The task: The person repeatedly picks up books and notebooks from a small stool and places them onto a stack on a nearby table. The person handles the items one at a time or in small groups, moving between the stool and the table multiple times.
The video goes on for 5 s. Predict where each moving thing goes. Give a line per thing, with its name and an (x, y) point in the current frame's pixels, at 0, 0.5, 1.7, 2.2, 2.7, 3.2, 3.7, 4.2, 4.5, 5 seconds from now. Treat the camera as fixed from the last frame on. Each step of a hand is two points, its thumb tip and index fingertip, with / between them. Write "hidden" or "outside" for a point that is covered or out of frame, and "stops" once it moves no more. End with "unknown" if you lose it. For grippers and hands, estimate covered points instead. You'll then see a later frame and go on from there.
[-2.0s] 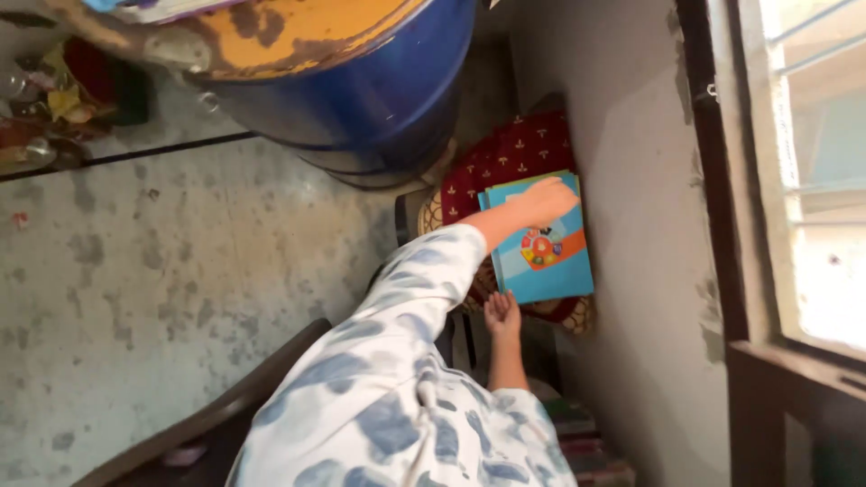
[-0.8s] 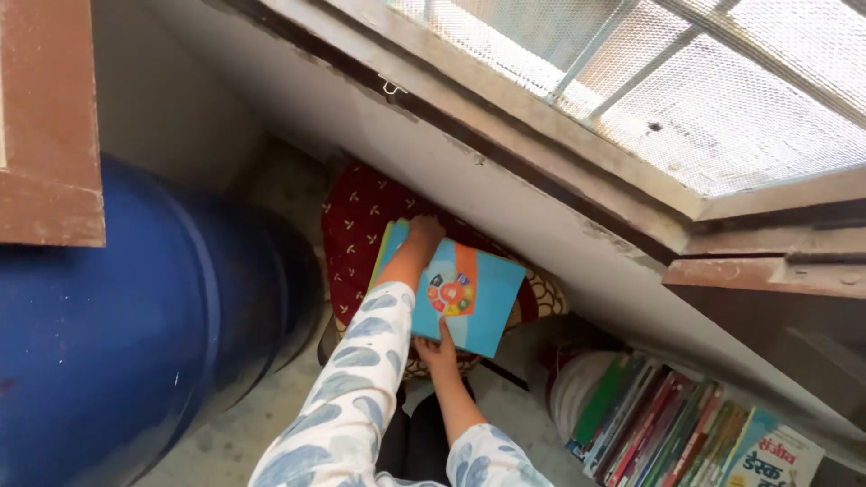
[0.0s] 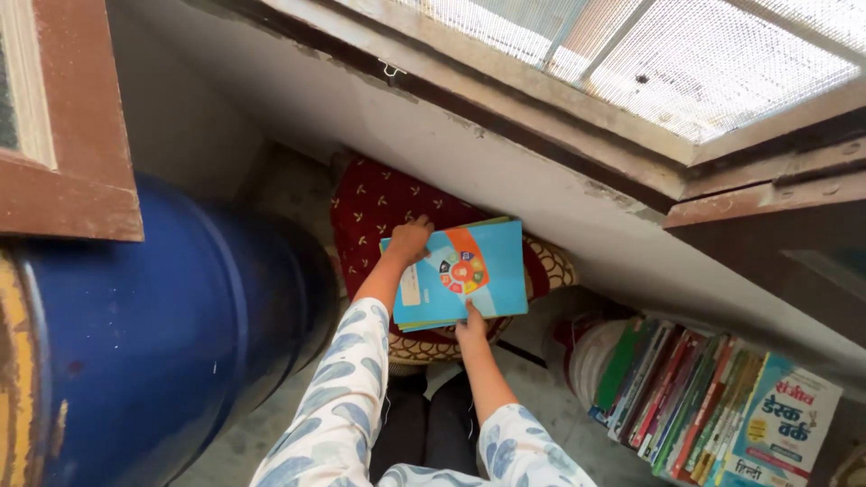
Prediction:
bunch of light blue notebooks: (457, 275) (463, 274) (846, 455) outside (858, 407) outside outside stops
bunch of notebooks with lime green cover: hidden (472, 236) (472, 236) (472, 236) (472, 236) (472, 236) (472, 236) (472, 236) (472, 236) (451, 254)
left hand: (427, 255)/(431, 230) (435, 282)/(446, 258) outside outside outside outside (828, 469)/(803, 454) (558, 415)/(542, 417) (487, 372)/(475, 364) (435, 244)/(445, 203)
right hand: (469, 299)/(472, 296) (492, 293)/(479, 295) outside outside outside outside outside (684, 442)/(682, 437) (559, 460)/(557, 459) (511, 451)/(514, 447)

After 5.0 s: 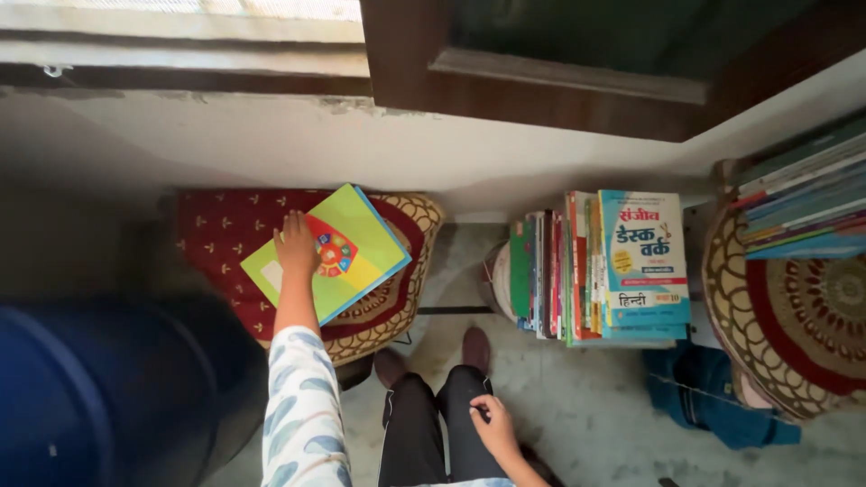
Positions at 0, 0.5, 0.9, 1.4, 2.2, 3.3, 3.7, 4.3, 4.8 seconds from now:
bunch of notebooks with lime green cover: (327, 254) (323, 262) (328, 264) (357, 298) (694, 295) outside outside outside outside
left hand: (313, 253)/(297, 211) (323, 252)/(307, 217) (326, 261)/(302, 223) (353, 296)/(351, 280) (653, 313)/(645, 270) outside outside/(853, 140) outside/(846, 117) outside/(860, 121)
right hand: (473, 408)/(475, 402) (468, 392)/(470, 386) (475, 389)/(476, 383) (471, 401)/(474, 392) (745, 346)/(748, 314) outside outside outside outside

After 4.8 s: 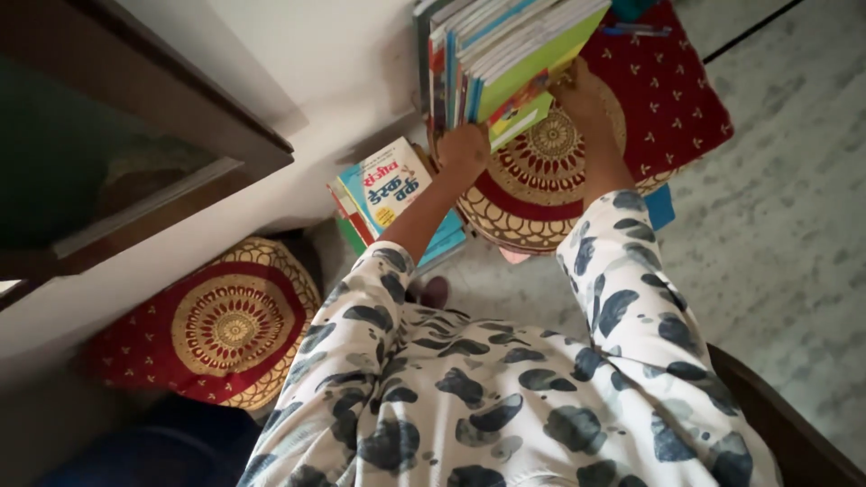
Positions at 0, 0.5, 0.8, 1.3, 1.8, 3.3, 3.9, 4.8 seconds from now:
bunch of notebooks with lime green cover: (536, 77) (532, 82) (522, 96) (529, 68) (529, 82) (522, 113) (506, 132) (510, 120)
left hand: (488, 123)/(472, 148) (482, 126)/(473, 141) (473, 143)/(469, 147) (485, 112)/(468, 113) (425, 98)/(426, 80) (417, 111)/(422, 90) (388, 146)/(379, 125) (422, 143)/(419, 122)
right hand: (545, 81)/(563, 49) (541, 82)/(557, 46) (552, 65)/(562, 33) (566, 60)/(569, 26) (612, 3)/outside outside/(554, 5) (597, 3)/(539, 20) (579, 27)/(535, 33)

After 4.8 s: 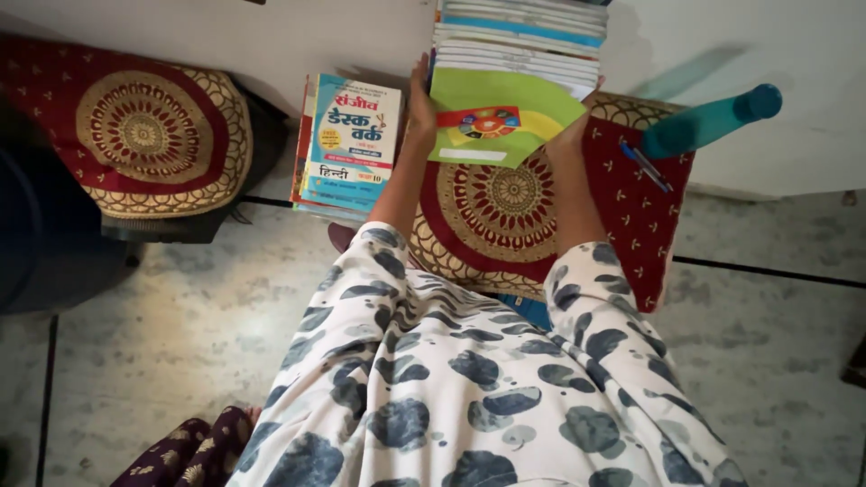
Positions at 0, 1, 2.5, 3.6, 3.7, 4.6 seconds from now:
bunch of notebooks with lime green cover: (498, 115) (527, 128) (532, 169) (667, 210) (694, 189) (549, 86)
bunch of textbooks with dark blue Touch cover: hidden hidden (514, 73) (512, 116) (513, 123) (524, 148)
left hand: (414, 70)/(425, 53) (456, 111)/(442, 79) (487, 128)/(463, 82) (471, 101)/(483, 55) (476, 99)/(483, 58) (489, 137)/(491, 123)
right hand: (601, 84)/(567, 62) (608, 116)/(591, 97) (556, 149)/(585, 122) (720, 198)/(740, 189) (779, 186)/(809, 175) (575, 28)/(623, 1)

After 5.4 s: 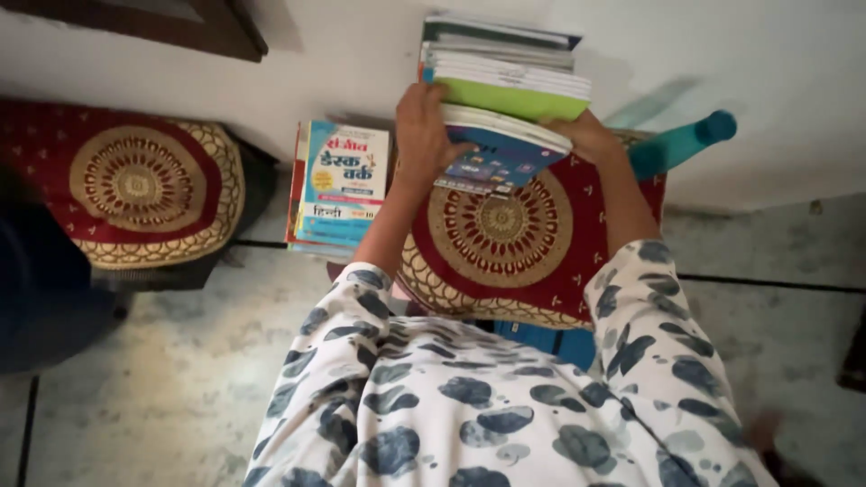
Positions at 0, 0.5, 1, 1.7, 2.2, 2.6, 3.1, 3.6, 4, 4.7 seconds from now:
bunch of notebooks with lime green cover: (511, 95) (522, 136) (532, 130) (512, 147) (512, 147) (512, 147) (512, 147) (522, 154) (542, 169) (506, 199)
bunch of textbooks with dark blue Touch cover: (498, 152) (504, 175) (512, 167) (511, 162) (513, 197) (545, 223) (512, 210) (582, 278) (639, 281) (616, 301)
textbook with red back cover: hidden hidden hidden hidden hidden hidden hidden hidden (508, 104) (454, 121)
left hand: (480, 147)/(450, 87) (468, 167)/(446, 102) (479, 154)/(454, 115) (466, 159)/(433, 134) (464, 207)/(461, 178) (492, 210)/(495, 170) (474, 166)/(446, 113) (486, 149)/(483, 78) (485, 167)/(490, 126) (467, 193)/(450, 137)
right hand: (550, 118)/(546, 100) (599, 164)/(570, 143) (633, 135)/(599, 117) (556, 179)/(579, 163) (537, 198)/(585, 156) (565, 234)/(605, 203) (538, 224)/(583, 199) (606, 303)/(647, 285) (663, 313)/(712, 303) (639, 329)/(704, 325)

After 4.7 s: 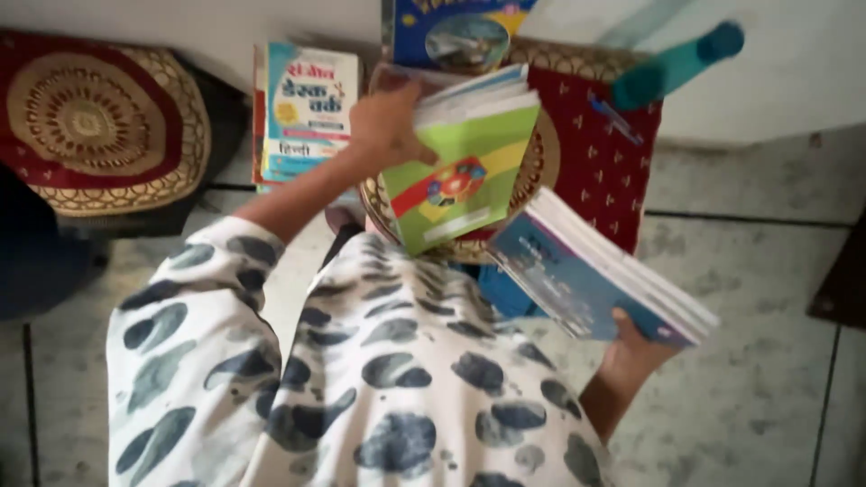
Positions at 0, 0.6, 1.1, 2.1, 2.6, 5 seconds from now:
bunch of notebooks with lime green cover: (460, 173) (514, 191) (567, 130) (458, 222) stops
bunch of textbooks with dark blue Touch cover: (595, 277) (593, 280) (620, 317) (560, 224) (554, 234) hidden
textbook with red back cover: (413, 84) (402, 142) (402, 142) (395, 169) (396, 166) (398, 73)
left hand: (433, 165)/(413, 102) (508, 162)/(523, 97) (543, 107)/(535, 97) (402, 237)/(404, 201) (401, 236)/(412, 198) (419, 77)/(414, 19)
right hand: (616, 307)/(685, 302) (612, 314)/(668, 315) (638, 351)/(694, 361) (581, 262)/(636, 251) (575, 267)/(625, 254) unknown

